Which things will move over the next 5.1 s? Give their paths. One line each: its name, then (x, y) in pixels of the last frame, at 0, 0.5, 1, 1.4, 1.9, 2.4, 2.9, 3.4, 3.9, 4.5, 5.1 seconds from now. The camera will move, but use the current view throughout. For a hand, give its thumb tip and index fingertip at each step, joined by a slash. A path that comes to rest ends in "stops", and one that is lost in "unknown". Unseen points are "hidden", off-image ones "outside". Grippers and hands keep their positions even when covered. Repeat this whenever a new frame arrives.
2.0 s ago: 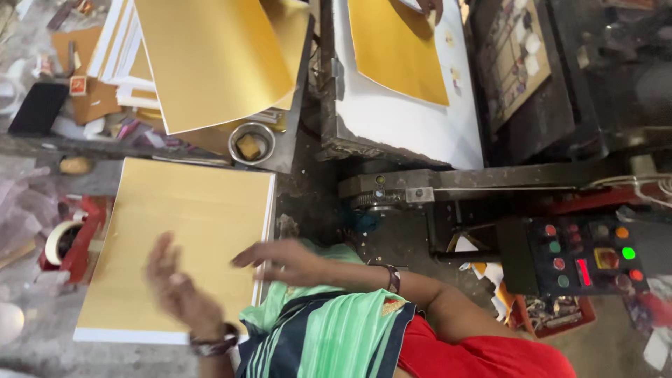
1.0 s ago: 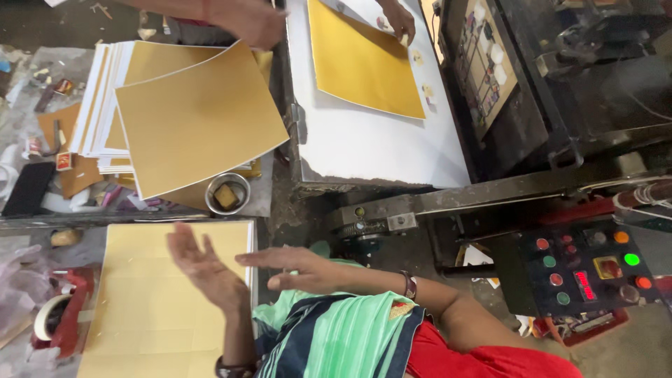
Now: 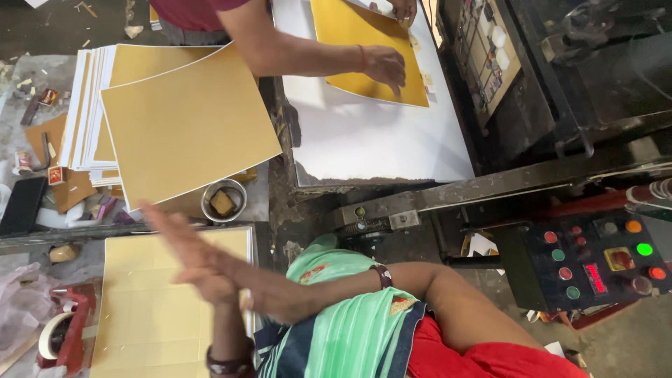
left hand: (177, 274)/(144, 216) (194, 283)/(180, 274) (222, 249)/(210, 237) (236, 248)/(215, 240) (203, 275)/(180, 266) (203, 281)/(187, 268) (250, 266)/(249, 252) (256, 262)/(259, 250) (258, 262)/(259, 250) (241, 275)/(238, 262) (222, 291)/(224, 278)
right hand: (238, 305)/(207, 250) (290, 245)/(279, 242) (292, 230)/(285, 223) (298, 236)/(296, 234) (286, 221)/(280, 231) (278, 242)/(273, 254) (283, 231)/(275, 232) (288, 252)/(288, 247) (298, 216)/(287, 233) (281, 246)/(276, 238) (295, 198)/(292, 187)

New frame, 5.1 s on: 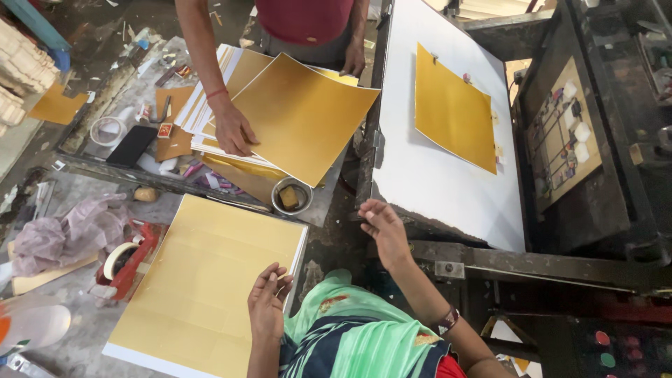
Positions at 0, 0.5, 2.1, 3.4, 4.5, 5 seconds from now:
left hand: (271, 277)/(275, 266) (256, 288)/(257, 276) unknown
right hand: (369, 214)/(368, 204) (328, 256)/(329, 250) (339, 244)/(330, 253) (333, 261)/(325, 268) (327, 270)/(324, 272) (364, 245)/(365, 233)

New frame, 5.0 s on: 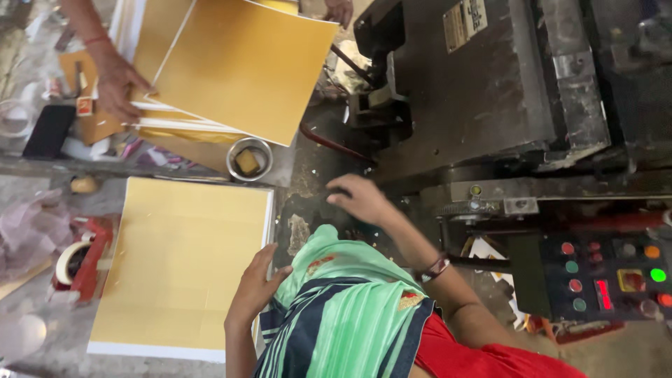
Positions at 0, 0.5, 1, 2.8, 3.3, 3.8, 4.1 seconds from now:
gold card sheet: (412, 34) (419, 31) (424, 29) (172, 278) (166, 302) (166, 302) hidden
gold card sheet: (242, 61) (242, 61) (242, 61) hidden (406, 59) (208, 213) (178, 265)
gold card sheet: hidden hidden (226, 63) (226, 63) (226, 63) (226, 63) (287, 56)
left hand: (289, 268)/(274, 245) (333, 232)/(323, 206) (326, 172)/(311, 156) (184, 344)/(170, 360) (285, 184)/(279, 171) (206, 291)/(194, 290) (180, 329)/(168, 343)
right hand: (331, 199)/(330, 186) outside (395, 80)/(401, 60) outside (367, 104)/(375, 80) (300, 228)/(288, 213) (276, 203)/(258, 178)

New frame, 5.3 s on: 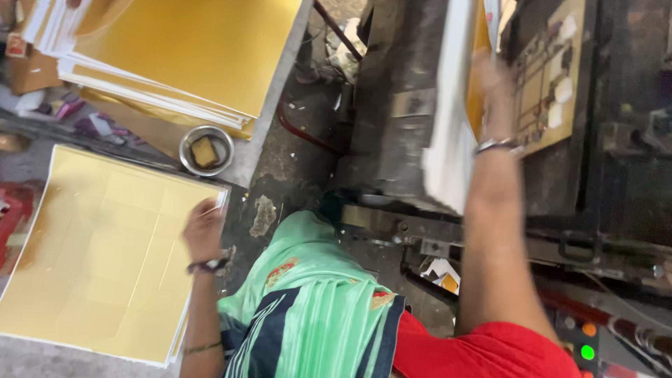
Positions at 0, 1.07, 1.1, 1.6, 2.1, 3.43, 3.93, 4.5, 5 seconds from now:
gold card sheet: (480, 68) (114, 246) (115, 245) (128, 239) (111, 252) hidden hidden hidden hidden
gold card sheet: (184, 44) (184, 44) (184, 44) (184, 44) (184, 44) (130, 231) (131, 238) (120, 251) (120, 251)
gold card sheet: hidden (189, 36) (189, 36) (189, 36) (189, 36) hidden hidden (473, 39) (220, 144)
left hand: (219, 207)/(210, 197) (128, 304)/(108, 312) (130, 304)/(109, 314) (124, 305)/(78, 326) (180, 232)/(158, 215) (133, 301)/(107, 310) (118, 310)/(90, 334) (245, 191)/(231, 177) (193, 203)/(172, 194)
right hand: (480, 42)/(485, 33) (240, 195)/(219, 167) (241, 192)/(219, 165) (264, 158)/(258, 156) outside (247, 243)/(234, 234) (393, 113)/(384, 116) (448, 51)/(459, 37) (280, 227)/(267, 204)

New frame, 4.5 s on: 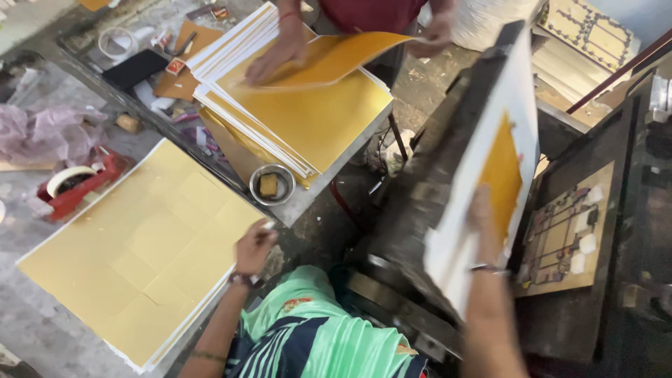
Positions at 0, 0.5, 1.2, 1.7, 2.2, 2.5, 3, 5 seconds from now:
gold card sheet: (498, 181) (280, 189) (155, 241) (159, 239) (151, 243) (151, 243) hidden hidden
gold card sheet: (331, 58) (331, 58) hidden hidden (514, 184) (388, 191) (165, 228) (93, 261)
gold card sheet: (315, 118) (315, 118) (315, 118) (315, 118) (315, 118) (315, 118) (315, 118) (241, 193)
left hand: (274, 234)/(268, 218) (229, 228)/(214, 215) (121, 293)/(81, 292) (103, 303)/(62, 300) (241, 222)/(240, 210) (331, 213)/(315, 195) (128, 302)/(115, 295) (178, 244)/(172, 241)
right hand: (476, 183)/(486, 175) (297, 275)/(294, 250) (266, 231)/(262, 199) (492, 175)/(483, 178) (503, 192)/(507, 188) (345, 239)/(357, 220) (287, 241)/(290, 208) (284, 276)/(285, 248)

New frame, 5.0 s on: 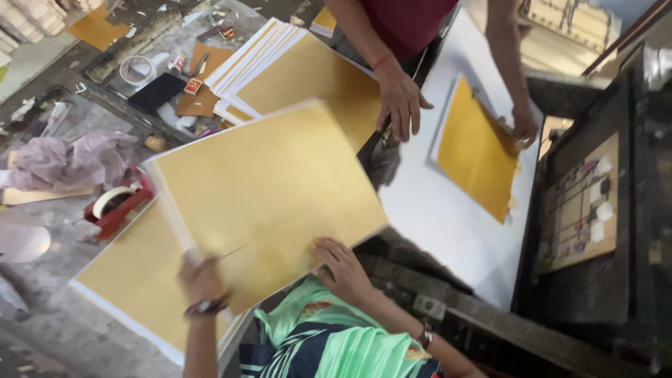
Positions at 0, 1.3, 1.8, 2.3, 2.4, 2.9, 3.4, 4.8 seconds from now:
gold card sheet: (268, 200) (193, 253) (193, 253) (193, 253) hidden hidden hidden hidden
gold card sheet: (478, 150) hidden (478, 161) (238, 211) (190, 235) (188, 253) (187, 253) hidden
gold card sheet: (315, 84) (315, 84) (315, 84) (315, 84) (315, 84) hidden hidden (187, 252)
left hand: (211, 255)/(204, 253) (187, 259)/(182, 255) (334, 223)/(327, 209) (193, 277)/(181, 283) (161, 307)/(145, 305) (156, 314)/(129, 326) (160, 299)/(128, 300) (162, 318)/(148, 317)
right hand: (316, 272)/(315, 246) (632, 140)/(622, 136) (431, 181)/(436, 175) (307, 280)/(303, 264) (295, 282)/(292, 267) (275, 271)/(275, 265) (512, 160)/(499, 168) (295, 233)/(294, 214)

